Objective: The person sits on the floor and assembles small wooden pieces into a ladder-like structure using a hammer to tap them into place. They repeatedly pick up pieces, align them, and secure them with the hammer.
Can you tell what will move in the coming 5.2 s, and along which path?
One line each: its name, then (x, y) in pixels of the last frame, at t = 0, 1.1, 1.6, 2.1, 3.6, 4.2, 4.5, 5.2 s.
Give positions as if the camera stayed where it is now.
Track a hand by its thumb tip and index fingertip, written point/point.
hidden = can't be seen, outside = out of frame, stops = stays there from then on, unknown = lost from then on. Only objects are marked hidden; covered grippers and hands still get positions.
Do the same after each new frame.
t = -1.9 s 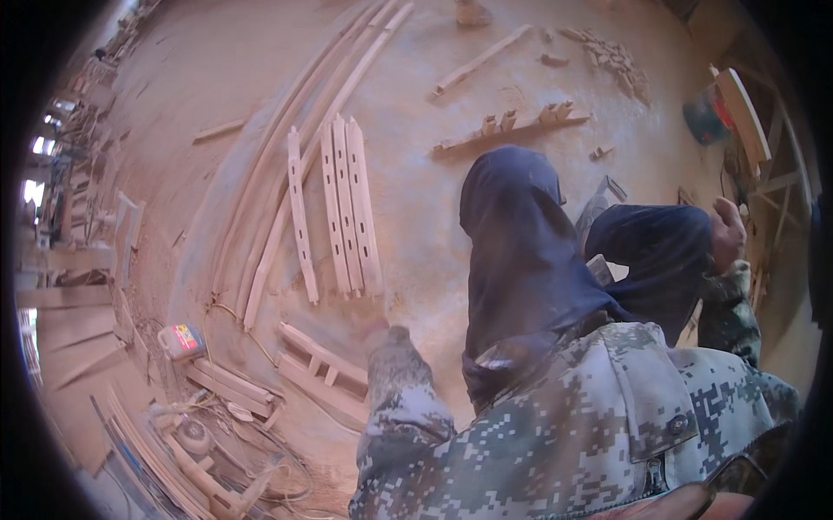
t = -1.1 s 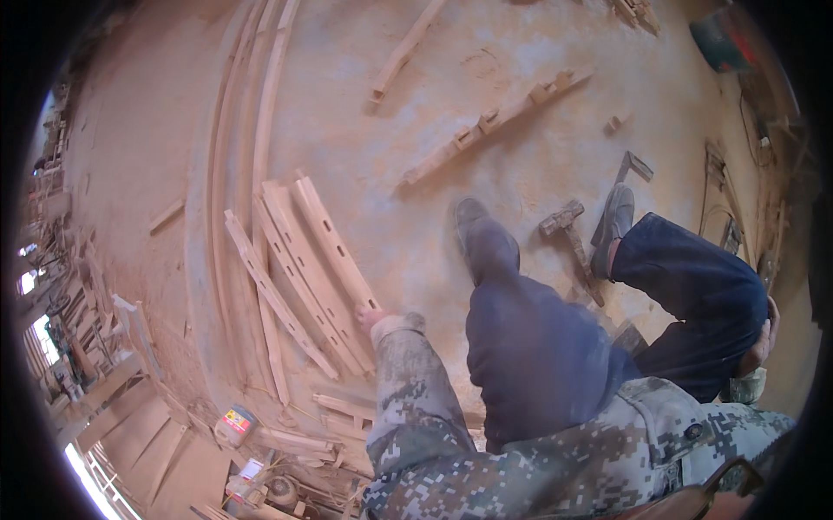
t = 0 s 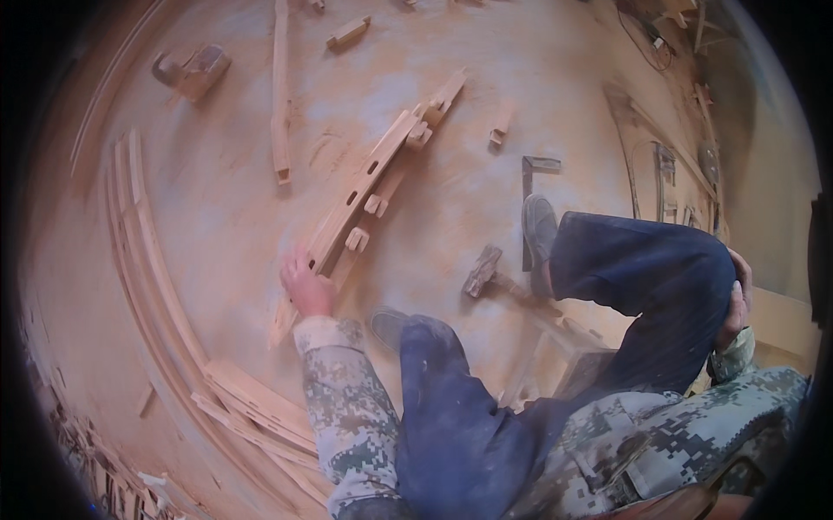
wide curved wooden rail with mortise slots: (342, 216) (461, 267) stops
narrow wooden rail with four short rungs: (394, 179) (435, 204) (441, 195) (450, 171) (449, 247) (452, 254) (448, 264) (383, 234)
short sledge hammer with wooden handle: (495, 278) (495, 278) (495, 278) (495, 278) hidden hidden hidden (533, 310)
left hand: (318, 270)/(302, 245) (371, 304)/(357, 297) (390, 372)/(339, 328) (425, 306)/(414, 265) (392, 382)/(391, 370) (385, 396)/(381, 386) (387, 392)/(385, 380) (362, 392)/(340, 367)

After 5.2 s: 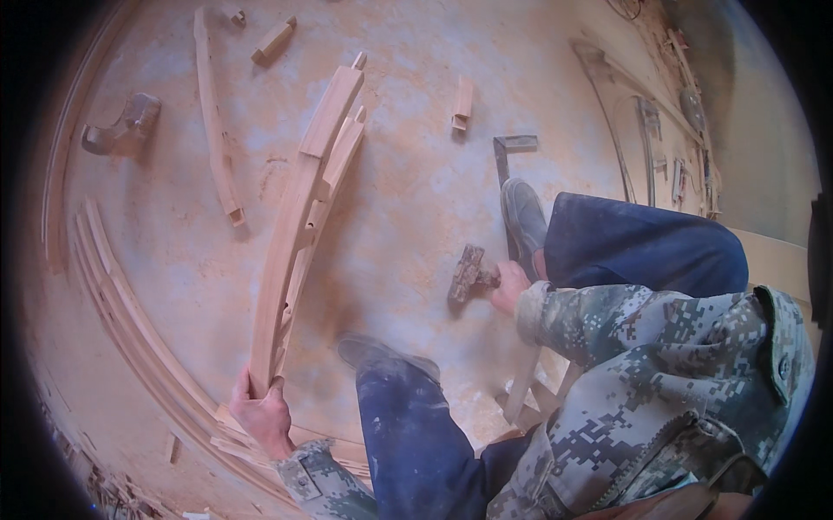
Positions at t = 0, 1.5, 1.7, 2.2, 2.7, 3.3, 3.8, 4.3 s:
narrow wooden rail with four short rungs: (286, 231) (278, 268) (278, 269) (282, 268) (281, 260) (285, 218) (255, 213) (256, 201)
short sledge hammer with wooden handle: (476, 278) (340, 168) (346, 164) (314, 172) (305, 176) (327, 277) (314, 305) (317, 303)
left hand: (278, 380)/(255, 359) (270, 377)/(250, 353) (269, 381)/(249, 358) (268, 379)/(250, 358) (269, 368)/(246, 345) (270, 384)/(250, 373) (266, 383)/(243, 373) (260, 373)/(239, 364)
right hand: (495, 289)/(494, 273) (379, 224)/(370, 185) (383, 222)/(376, 185) (370, 202)/(364, 175) (361, 207)/(350, 171) (369, 312)/(359, 307) (353, 325)/(343, 315) (354, 317)/(346, 307)

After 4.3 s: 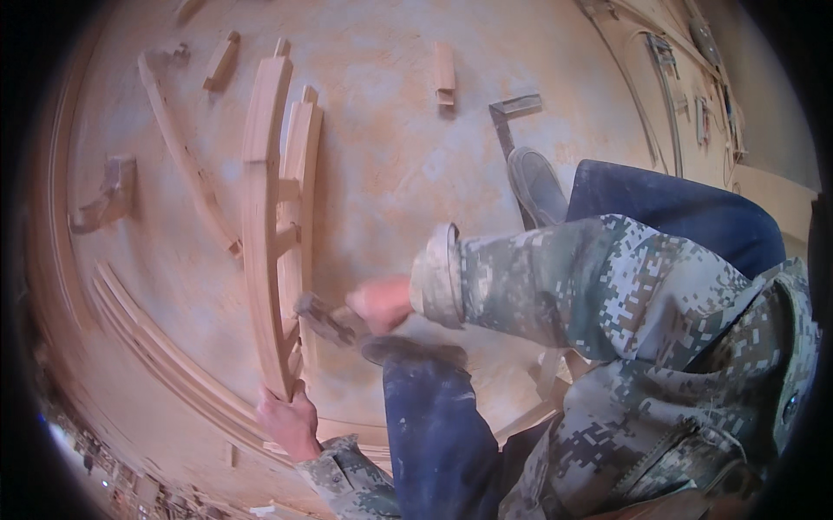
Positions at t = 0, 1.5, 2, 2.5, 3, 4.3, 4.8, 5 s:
narrow wooden rail with four short rungs: (260, 237) (286, 250) (269, 240) (268, 235) (274, 231) (277, 237) (270, 236) (268, 250)
short sledge hammer with wooden handle: (333, 318) (269, 202) (341, 289) (342, 317) (362, 340) (262, 279) (259, 279) (211, 326)
left hand: (297, 387)/(278, 383) (297, 329)/(286, 329) (295, 346)/(279, 353) (292, 344)/(275, 352) (295, 339)/(281, 350) (297, 317)/(285, 328) (297, 334)/(280, 342) (295, 340)/(279, 348)
right hand: (373, 322)/(365, 313) (328, 197)/(315, 183) (394, 300)/(383, 287) (387, 321)/(379, 312) (397, 330)/(392, 321) (316, 268)/(302, 261) (318, 274)/(303, 262) (285, 315)/(266, 303)

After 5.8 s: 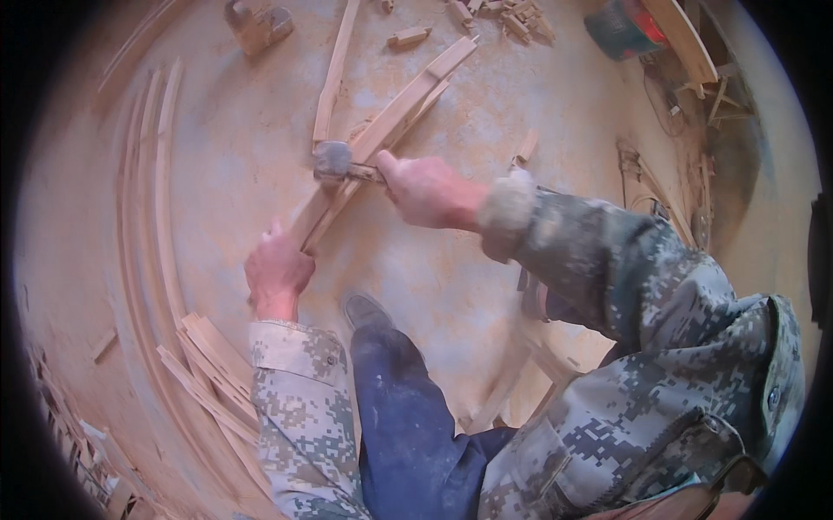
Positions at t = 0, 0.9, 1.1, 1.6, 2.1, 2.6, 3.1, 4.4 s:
narrow wooden rail with four short rungs: (335, 186) (341, 169) (342, 166) (330, 170) (339, 173) (347, 156) (336, 159) (355, 162)
short sledge hammer with wooden handle: (345, 166) (363, 144) (365, 126) (353, 131) (363, 138) (389, 119) (424, 9) (386, 132)
left hand: (308, 247)/(285, 234) (332, 211)/(304, 210) (325, 214)/(293, 214) (328, 216)/(296, 215) (328, 214)/(296, 214) (329, 213)/(296, 210) (322, 217)/(287, 213) (326, 210)/(292, 207)
right hand: (392, 184)/(391, 161) (412, 172)/(415, 154) (409, 166)/(409, 144) (422, 164)/(415, 145) (419, 164)/(416, 147) (435, 139)/(438, 120) (432, 88)/(456, 60) (415, 159)/(409, 139)

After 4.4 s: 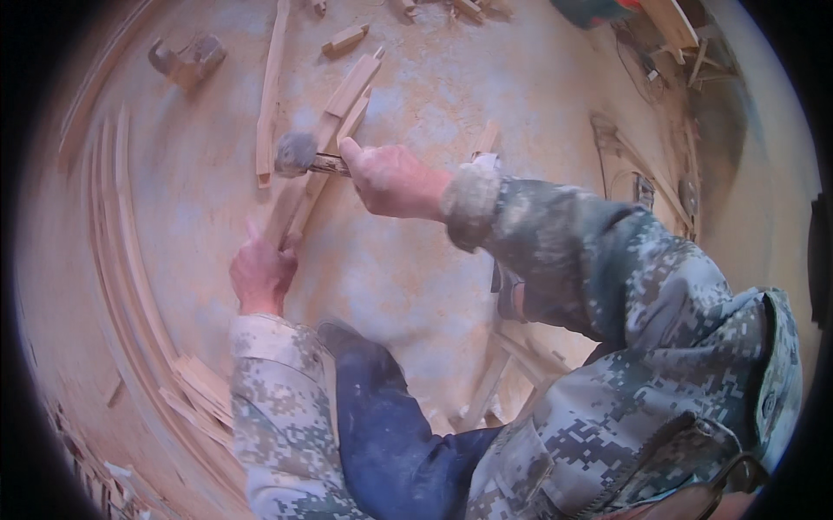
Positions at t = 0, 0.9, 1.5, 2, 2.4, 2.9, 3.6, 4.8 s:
wide curved wooden rail with mortise slots: (307, 203) (290, 218) (302, 212) (306, 219) (294, 237) (276, 274) (305, 274) (310, 277)
narrow wooden rail with four short rungs: (294, 190) (357, 225) (377, 231) (370, 239) (369, 251) (285, 233) (321, 233) (323, 238)
short sledge hammer with wooden handle: (310, 159) (411, 263) (432, 295) (432, 294) (438, 289) (436, 259) (304, 298) (313, 225)
left hand: (275, 243)/(243, 246) (332, 280)/(320, 270) (358, 299)/(346, 276) (334, 333)/(296, 314) (344, 359)/(317, 355) (293, 349)/(270, 351) (325, 306)/(302, 319) (325, 292)/(283, 294)
right hand: (344, 179)/(335, 160) (431, 299)/(431, 282) (431, 329)/(432, 320) (437, 323)/(437, 315) (446, 316)/(441, 313) (440, 288)/(442, 280) (355, 285)/(357, 268) (364, 231)/(371, 218)

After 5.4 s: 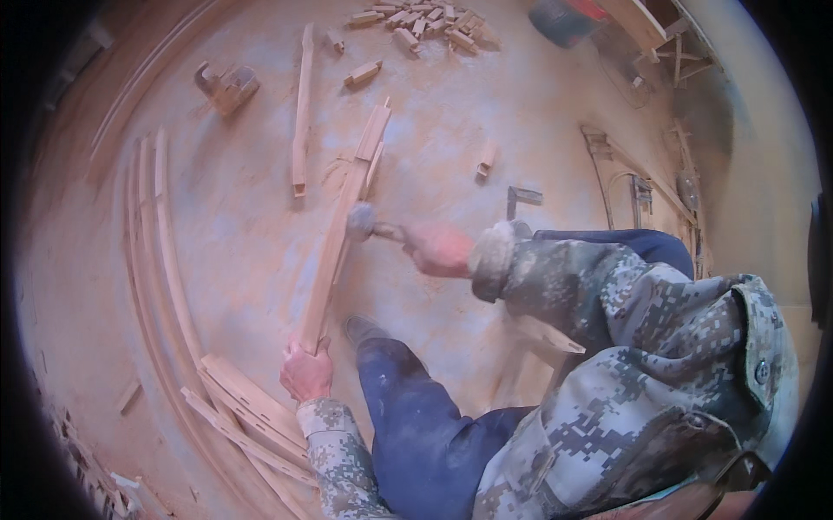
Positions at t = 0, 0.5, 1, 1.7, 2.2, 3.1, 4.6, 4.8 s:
wide curved wooden rail with mortise slots: (344, 253) (344, 254) (351, 237) (320, 175) (385, 134) (368, 202) (388, 219) (381, 219)
narrow wooden rail with four short rungs: (335, 240) (339, 245) (343, 233) (376, 228) (444, 236) (420, 287) (454, 283) (441, 291)
short sledge hammer with wooden handle: (372, 226) (328, 223) (425, 232) (442, 284) hidden hidden hidden hidden
left hand: (324, 338)/(297, 337) (340, 280)/(300, 276) (339, 284)/(310, 280) (300, 283)/(295, 278) (337, 299)/(335, 287) (428, 319)/(438, 301) (318, 347)/(281, 344) (316, 337)/(268, 335)
right hand: (401, 249)/(404, 236) (380, 239)/(385, 227) (432, 266)/(437, 251) (413, 174)/(398, 183) (512, 216)/(483, 190) (519, 243)/(491, 220) (505, 255)/(486, 242) (497, 258)/(472, 239)

